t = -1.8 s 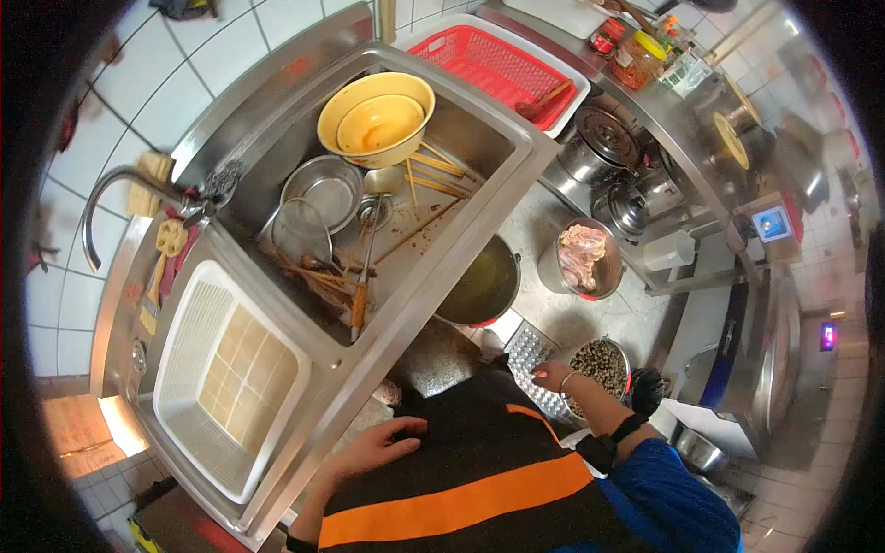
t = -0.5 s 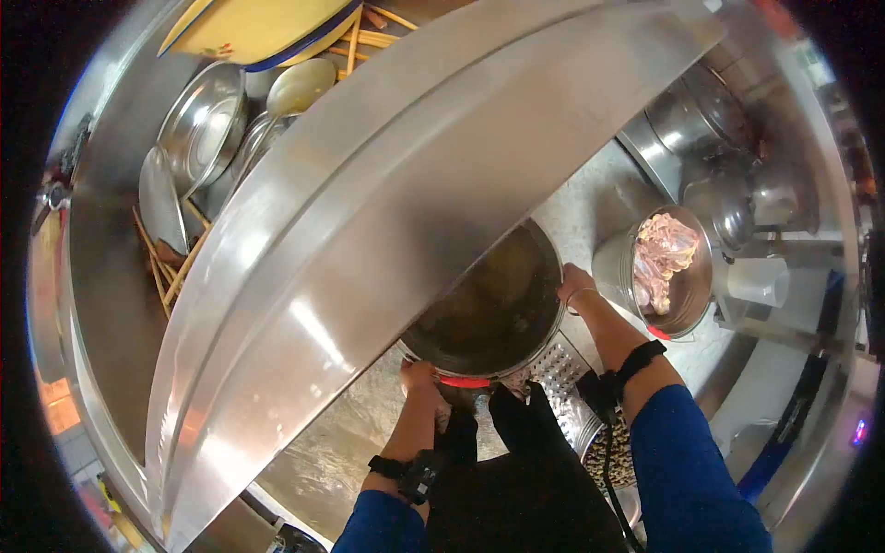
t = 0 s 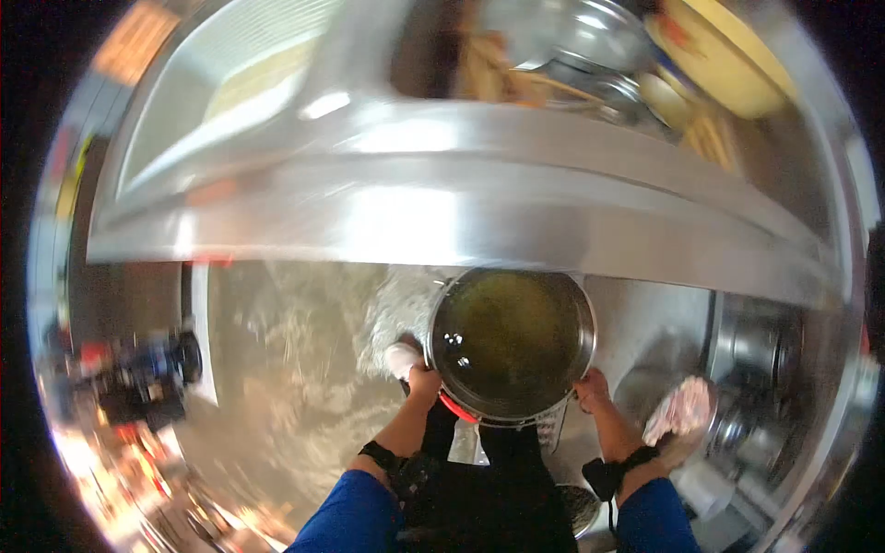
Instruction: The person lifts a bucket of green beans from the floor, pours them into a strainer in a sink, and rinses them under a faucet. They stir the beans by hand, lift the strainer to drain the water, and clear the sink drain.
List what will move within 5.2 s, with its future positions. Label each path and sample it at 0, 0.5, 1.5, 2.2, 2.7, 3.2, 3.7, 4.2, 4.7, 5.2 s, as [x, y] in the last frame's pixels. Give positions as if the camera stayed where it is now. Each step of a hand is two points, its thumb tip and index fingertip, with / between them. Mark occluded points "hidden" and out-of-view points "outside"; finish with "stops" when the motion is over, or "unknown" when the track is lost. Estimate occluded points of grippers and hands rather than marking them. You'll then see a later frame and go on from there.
steel bucket with red handle grip: [510, 344] [430, 361] [359, 353] stops
chopped green beans: [512, 332] [418, 351] [333, 358] [372, 340] [356, 362] [327, 361] [369, 345] [370, 344] [368, 343] [383, 340]
left hand: [438, 372]/[439, 360] [377, 414]/[372, 401] [332, 372]/[318, 373] [387, 364]/[382, 362] [342, 369]/[360, 357] [323, 369]/[332, 365] [377, 376]/[380, 377] [392, 367]/[396, 363] [375, 349]/[381, 353] [405, 363]/[411, 362]
right hand: [575, 371]/[575, 372] [507, 375]/[514, 369] [325, 341]/[313, 331] [367, 337]/[372, 321] [347, 346]/[365, 346] [323, 352]/[338, 344] [382, 316]/[381, 312] [402, 335]/[400, 333] [364, 324]/[373, 316] [419, 328]/[427, 327]

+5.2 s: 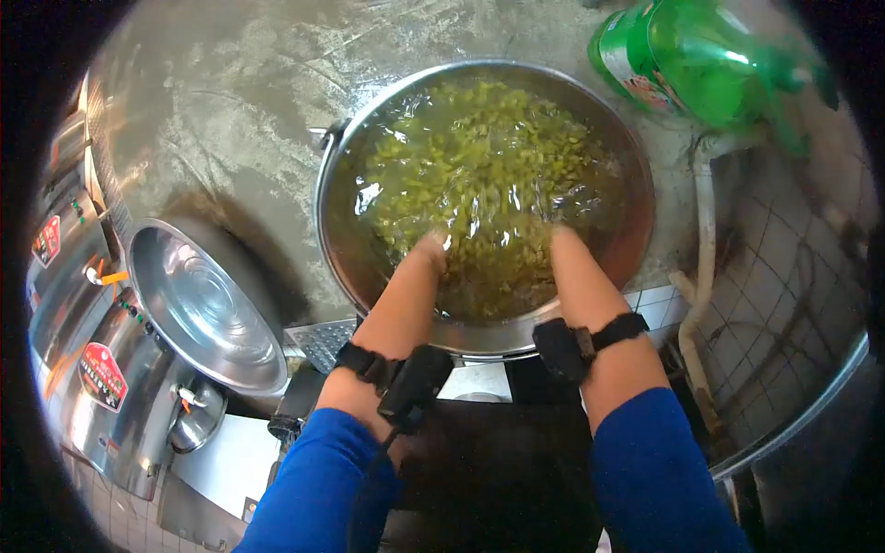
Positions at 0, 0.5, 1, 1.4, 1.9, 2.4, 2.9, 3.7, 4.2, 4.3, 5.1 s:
steel bucket with red handle grip: [484, 209] [484, 209] [484, 209] [484, 209] [484, 209] [484, 209] [485, 216] [392, 339] hidden hidden hidden
chopped green beans: [487, 191] [479, 201] [467, 191] [471, 186] [483, 191] [483, 191] [481, 207] [372, 362] hidden hidden hidden
left hand: [462, 234]/[462, 232] [433, 197]/[472, 211] [437, 223]/[451, 224] [408, 193]/[439, 188] [399, 225]/[413, 214] [427, 265]/[410, 227] [362, 276]/[357, 274] [219, 405]/[207, 383] unknown
right hand: [518, 234]/[516, 236] [524, 192]/[528, 178] [504, 209]/[516, 175] [485, 245]/[484, 228] [498, 263]/[494, 252] [521, 273]/[528, 268] [629, 216]/[645, 219] [649, 381]/[661, 398] unknown

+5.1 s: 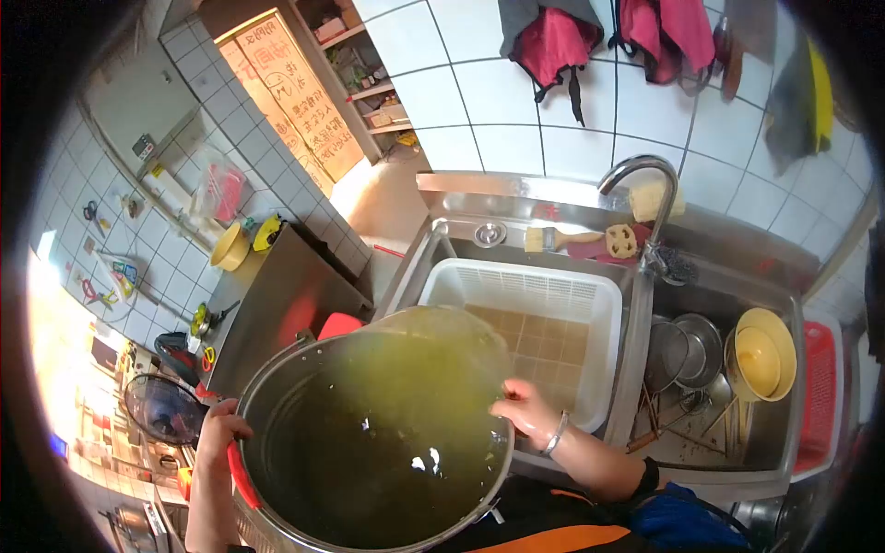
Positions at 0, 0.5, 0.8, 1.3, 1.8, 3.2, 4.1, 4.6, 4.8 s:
steel bucket with red handle grip: [373, 435] [392, 429] [403, 420] [428, 405] [439, 391] [441, 373] [439, 440] [548, 362] [578, 317]
chopped green beans: [405, 408] [426, 415] [439, 400] [497, 344] [523, 331] [575, 369] stops
left hand: [243, 431]/[249, 419] [261, 394]/[266, 385] [277, 355]/[282, 354] [351, 268]/[349, 294] [377, 251]/[374, 276] [293, 414]/[307, 402] [419, 323]/[394, 303] [547, 295]/[497, 248] [574, 267]/[526, 213]
right hand: [487, 408]/[499, 407] [506, 403]/[516, 400] [516, 394]/[522, 395] [530, 391]/[529, 395] [568, 379]/[555, 367] [532, 359]/[550, 322] [488, 373]/[470, 334] [673, 263]/[668, 261] [679, 255]/[677, 249]

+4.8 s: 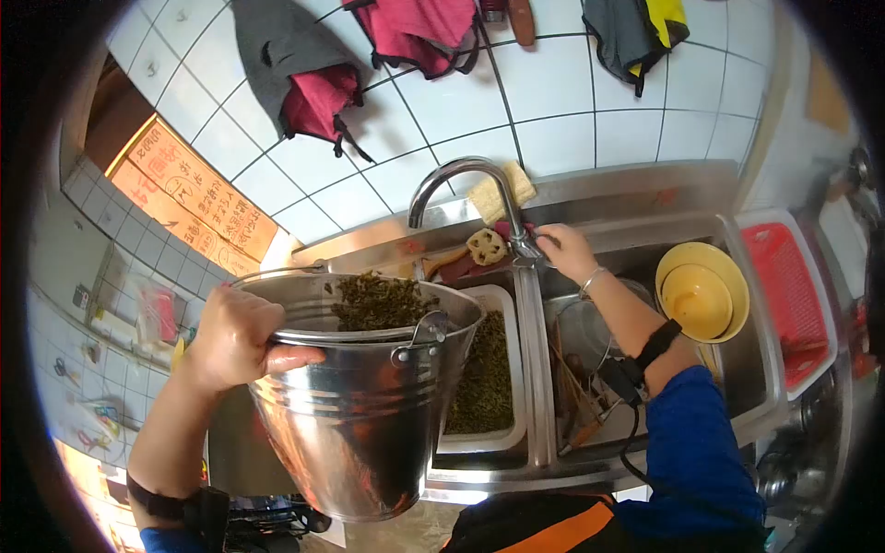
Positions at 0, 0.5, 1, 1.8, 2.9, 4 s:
steel bucket with red handle grip: [357, 390] [400, 333] [380, 376] [363, 382] [407, 350] [438, 356]
left hand: [314, 360]/[254, 340] [348, 351]/[290, 317] [353, 366]/[317, 300] [447, 367]/[430, 314] [371, 383]/[332, 327] [383, 400]/[355, 338]
right hand: [542, 241]/[540, 233] [520, 282]/[515, 279] [470, 406]/[459, 411] [405, 455]/[387, 459] [497, 380]/[491, 383] [532, 415]/[524, 418]

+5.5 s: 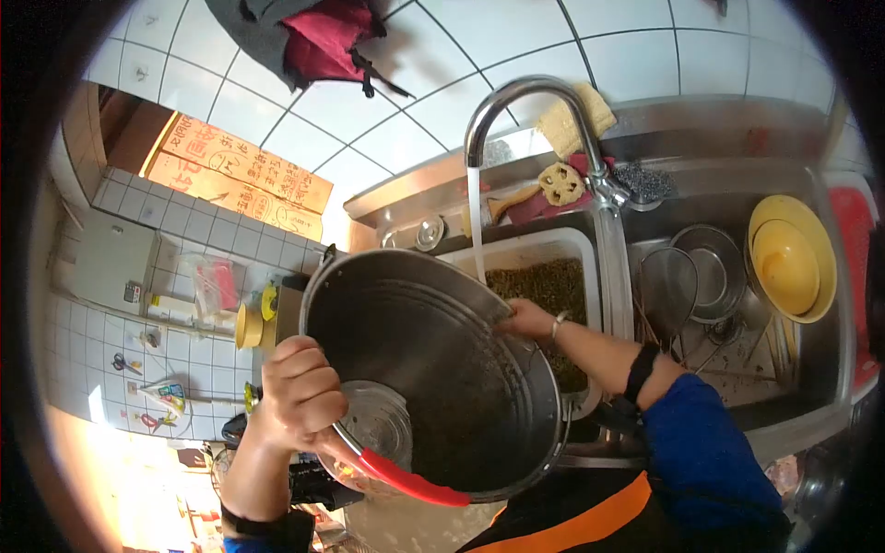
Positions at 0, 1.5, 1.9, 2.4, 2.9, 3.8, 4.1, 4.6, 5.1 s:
steel bucket with red handle grip: [429, 376] [461, 312] [460, 320] [446, 326] [392, 354] [435, 363] [457, 345] [449, 370] [455, 318]
left hand: [373, 450]/[333, 406] [418, 399]/[372, 377] [356, 433]/[346, 424] [381, 443]/[355, 429] [489, 391]/[459, 335] [344, 415]/[291, 373] [331, 426]/[286, 366] [311, 455]/[290, 395] [425, 442]/[402, 431]
right hand: [495, 329]/[493, 319] [568, 344]/[560, 341] [588, 349]/[583, 340] [584, 354]/[577, 346] [468, 398]/[458, 395] [585, 303]/[595, 260] [566, 267]/[560, 258] [610, 344]/[598, 326] [596, 339]/[595, 324]

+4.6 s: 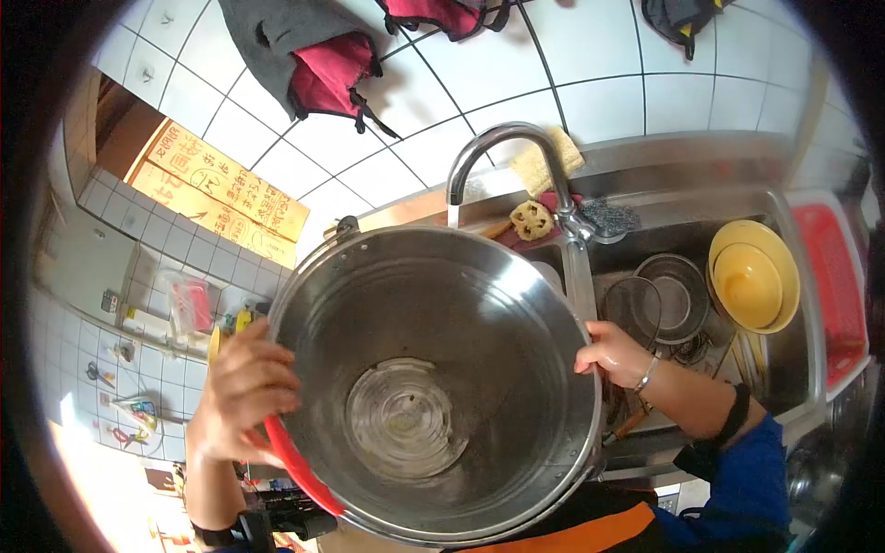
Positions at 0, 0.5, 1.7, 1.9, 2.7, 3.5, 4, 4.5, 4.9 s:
steel bucket with red handle grip: [434, 384] [437, 339] [425, 322] [400, 342] [395, 358] [401, 352] [369, 359] [375, 362] [400, 344]
left hand: [310, 461]/[290, 404] [412, 453]/[390, 443] [454, 429]/[406, 431] [351, 387]/[308, 384] [238, 279]/[283, 291] [358, 413]/[322, 411] [443, 342]/[396, 347] [406, 344]/[358, 353] [333, 368]/[306, 379]
right hand: [578, 362]/[566, 347] [565, 357]/[563, 345] [524, 378]/[517, 384] [537, 382]/[517, 389] [523, 372]/[522, 365] [513, 407]/[510, 409] [439, 436]/[428, 438] [440, 441]/[426, 448] [506, 409]/[497, 418]

